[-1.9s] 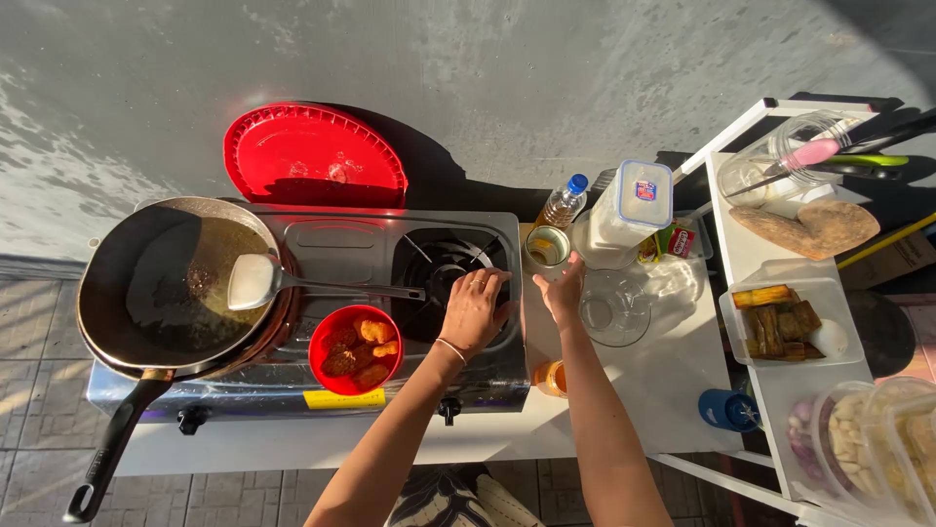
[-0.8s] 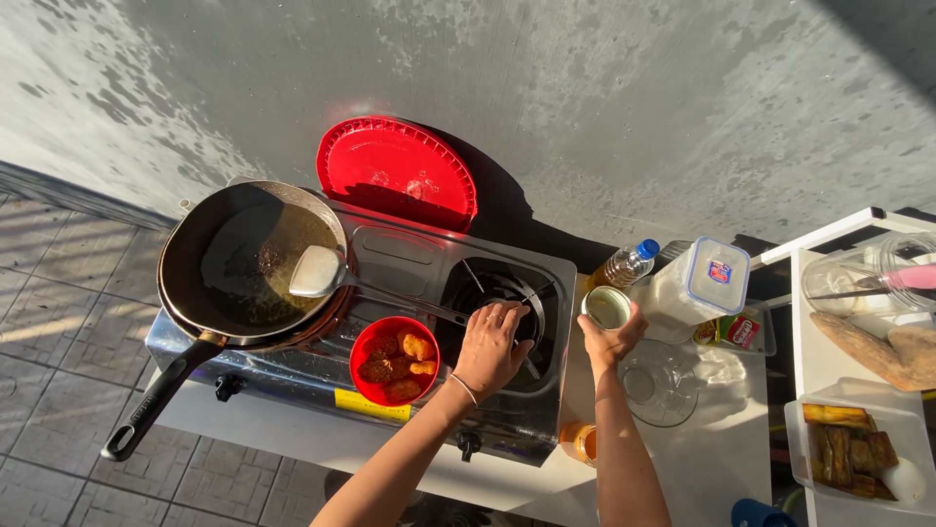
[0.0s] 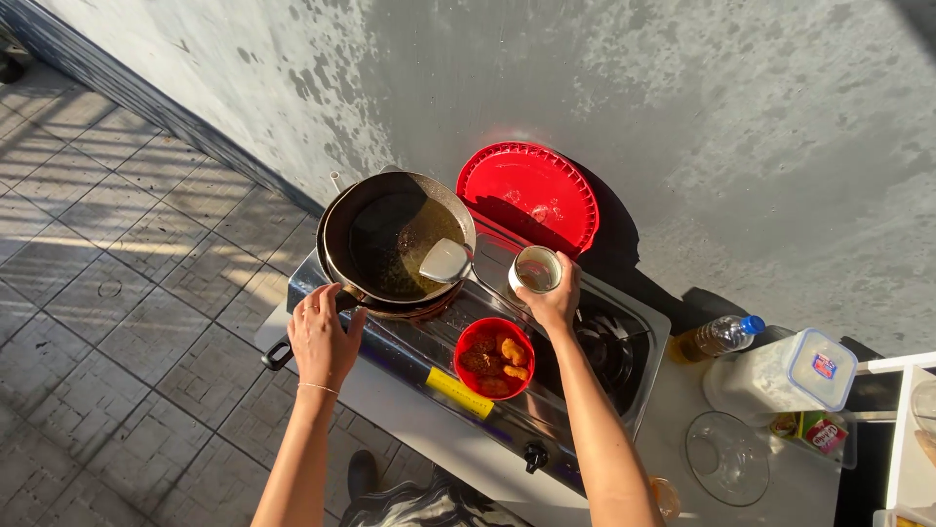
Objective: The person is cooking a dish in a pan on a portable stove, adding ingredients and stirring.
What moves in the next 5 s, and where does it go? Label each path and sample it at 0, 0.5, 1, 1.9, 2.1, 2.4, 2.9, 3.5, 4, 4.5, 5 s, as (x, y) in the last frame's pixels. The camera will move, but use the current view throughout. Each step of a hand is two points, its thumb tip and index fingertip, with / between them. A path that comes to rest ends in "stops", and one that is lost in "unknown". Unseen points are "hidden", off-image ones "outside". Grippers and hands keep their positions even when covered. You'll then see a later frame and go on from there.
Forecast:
glass oil jar with white strainer top: (534, 274) (507, 267) stops
frying pan with black handle: (399, 239) (385, 230) (384, 222) (408, 209) (436, 202) (476, 205) (487, 203) (490, 184) stops
metal spatula: (477, 281) (465, 276) (464, 266) (445, 219) (486, 221) (536, 227) (553, 235) (557, 244) stops
left hand: (363, 308)/(335, 285) (313, 301)/(304, 322) (321, 313)/(310, 322) (347, 311)/(337, 321) (366, 306)/(353, 319) (396, 305)/(382, 313) (410, 297)/(396, 305) (420, 272)/(402, 281) (425, 266)/(407, 272) stops
right hand: (518, 287)/(555, 251) (512, 305)/(528, 297) (517, 311)/(520, 299) (478, 271)/(486, 259) (518, 283)/(527, 270) (564, 291)/(575, 278) (580, 294)/(588, 283) (586, 307)/(595, 295) (588, 310)/(596, 299) stops

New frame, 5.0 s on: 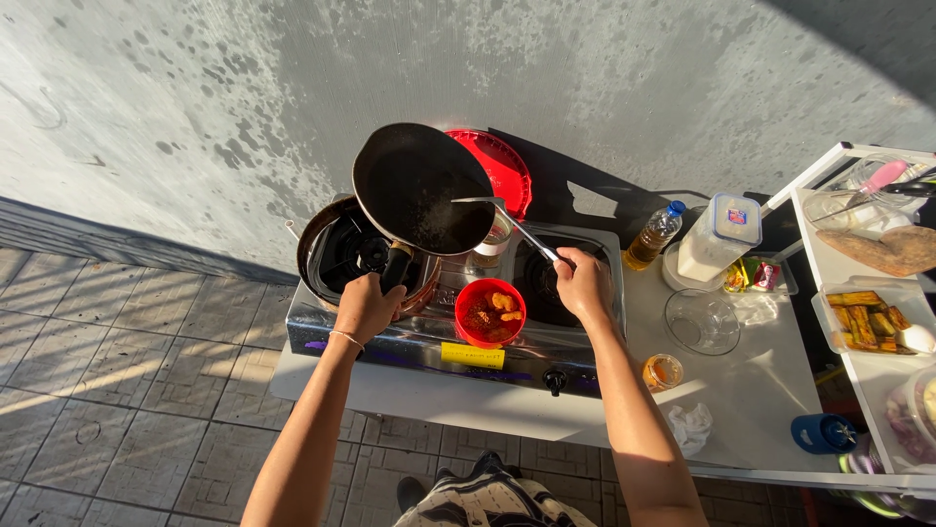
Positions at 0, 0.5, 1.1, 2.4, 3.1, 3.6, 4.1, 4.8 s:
frying pan with black handle: (424, 189) (425, 179) (429, 177) (436, 176) (432, 170) (431, 172) (433, 170) (412, 202)
left hand: (402, 287)/(388, 301) (398, 276)/(379, 285) (395, 271)/(378, 283) (393, 267)/(372, 265) (390, 262)/(368, 260) (389, 261)/(368, 258) (390, 259)/(370, 255) (386, 287)/(378, 309)

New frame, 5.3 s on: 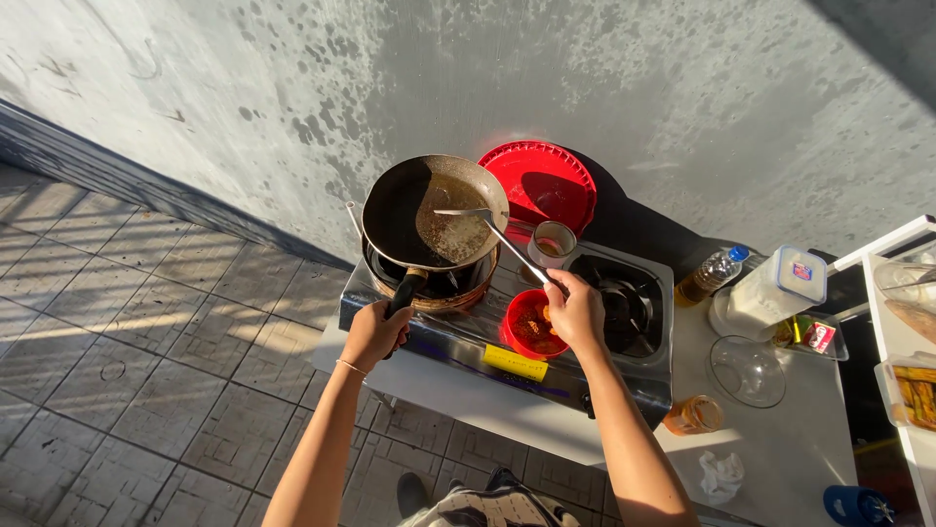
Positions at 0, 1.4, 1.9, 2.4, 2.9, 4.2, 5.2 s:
frying pan with black handle: (434, 212) (422, 236) (329, 296) stops
metal spatula: (500, 237) (459, 275) (452, 279) (455, 275) (441, 282) (396, 342) (396, 342)
red bowl of fried food: (534, 325) (534, 325) (534, 325) (526, 306) (511, 310) (625, 337) (712, 386)
left hand: (410, 309)/(404, 327) (411, 316)/(400, 334) (473, 338)/(466, 338) (480, 336)/(484, 338) (476, 343)/(476, 339) (597, 331)/(600, 325) (746, 390)/(729, 369)
right hand: (547, 283)/(548, 271) (484, 335)/(489, 316) (469, 340)/(478, 319) (533, 326)/(549, 324) (536, 330)/(545, 324) (672, 366)/(682, 357) (794, 405)/(798, 399)

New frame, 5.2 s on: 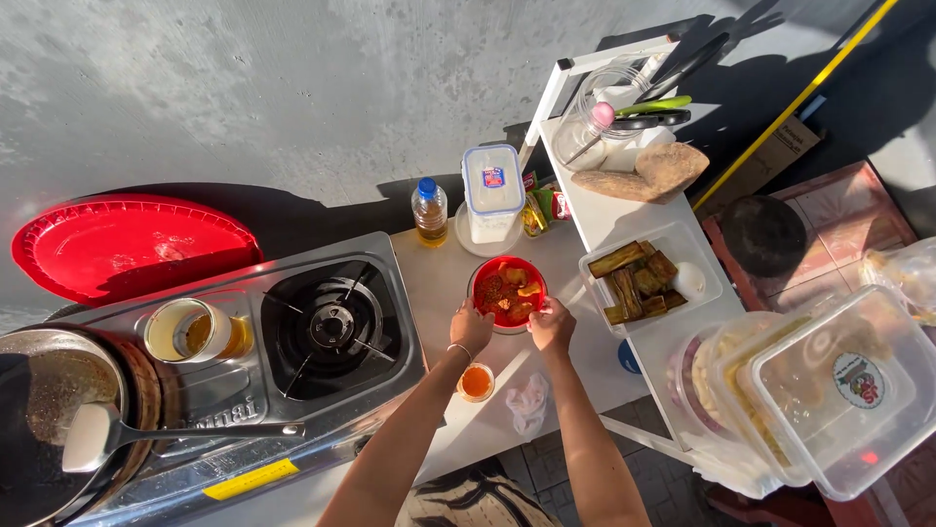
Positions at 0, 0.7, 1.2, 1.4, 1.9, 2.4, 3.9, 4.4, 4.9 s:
glass oil jar with white strainer top: (196, 332) (196, 332) (196, 332) (196, 332) (44, 442) (204, 324) (370, 284) stops
red bowl of fried food: (507, 291) (475, 293) stops
clear jar of orange spice paste: (475, 382) (475, 382) (475, 382) (475, 382) (475, 382) (475, 382) (475, 382) (475, 382) (430, 386)
left hand: (491, 316)/(475, 298) (472, 320)/(451, 302) (136, 486)/(124, 478) outside outside (38, 520)/(26, 510) (218, 408)/(203, 396) (362, 365)/(346, 348) (216, 457)/(196, 448)
right hand: (533, 310)/(538, 299) (488, 312)/(511, 296) (150, 458)/(155, 389) (61, 499)/(64, 393) outside/(7, 396) (142, 373)/(188, 295) (345, 345)/(375, 312) (425, 418)/(458, 367) (381, 421)/(409, 390)

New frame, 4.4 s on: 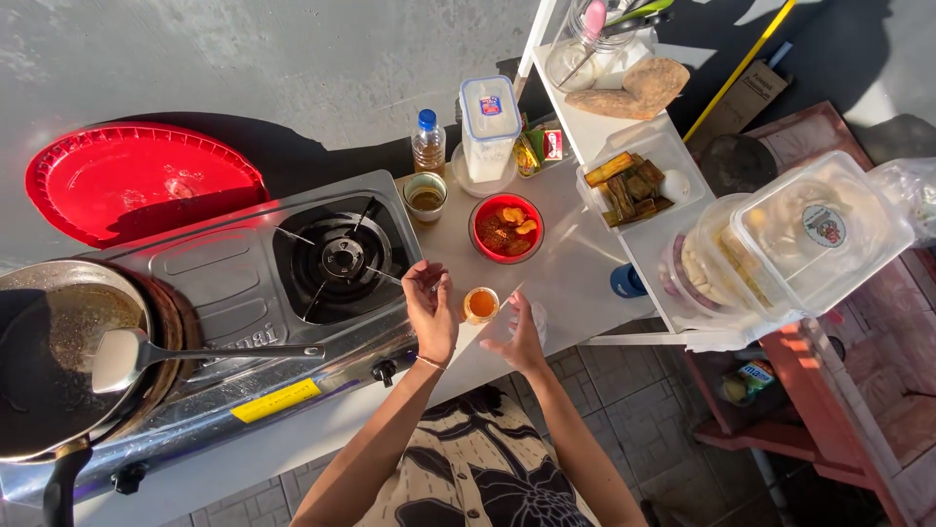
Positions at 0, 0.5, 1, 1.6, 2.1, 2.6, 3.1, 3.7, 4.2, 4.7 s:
clear jar of orange spice paste: (480, 306) (479, 323) (336, 285) (209, 327) (206, 326) (184, 329) (175, 321) (138, 304) (102, 316) (83, 310)
black stove knob: (127, 477) (127, 477) (127, 477) (184, 466) (206, 465) hidden hidden hidden hidden hidden
left hand: (446, 278)/(430, 266) (327, 363)/(306, 358) outside outside outside outside (93, 520)/(97, 518) outside outside outside
right hand: (486, 341)/(512, 294) (446, 348)/(469, 318) (259, 375)/(261, 320) (73, 464)/(57, 400) (72, 457)/(55, 395) (55, 461)/(25, 406) (74, 437)/(25, 390) (112, 352)/(36, 338) (21, 350)/outside (11, 392)/outside

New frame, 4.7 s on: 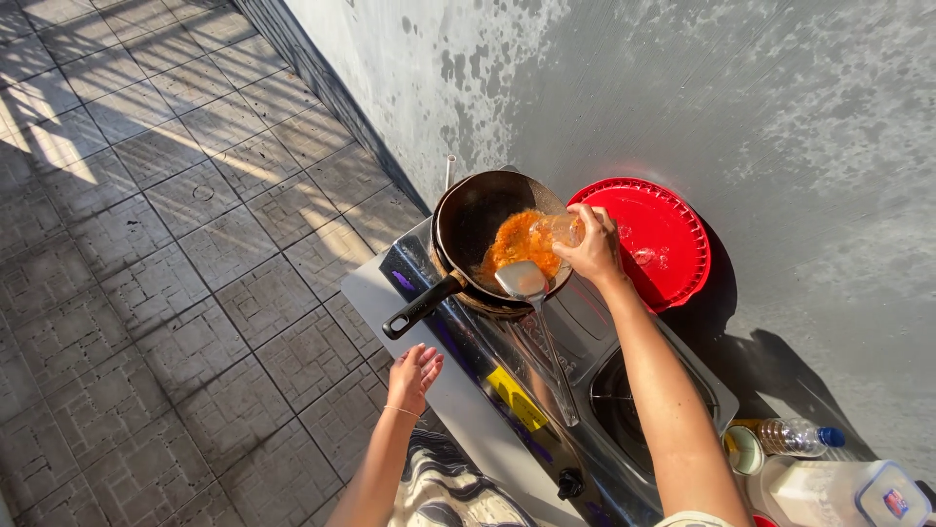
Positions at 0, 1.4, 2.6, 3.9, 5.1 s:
clear jar of orange spice paste: (560, 231) (572, 249) (618, 232) (576, 258) (555, 340)
left hand: (420, 345)/(422, 347) (468, 343)/(474, 341) (528, 339)/(525, 324) (524, 336)/(519, 323) (571, 373)/(537, 318)
right hand: (555, 245)/(570, 209) (559, 258)/(586, 234) (609, 238)/(655, 229) (570, 259)/(599, 243) (613, 359)/(566, 343)

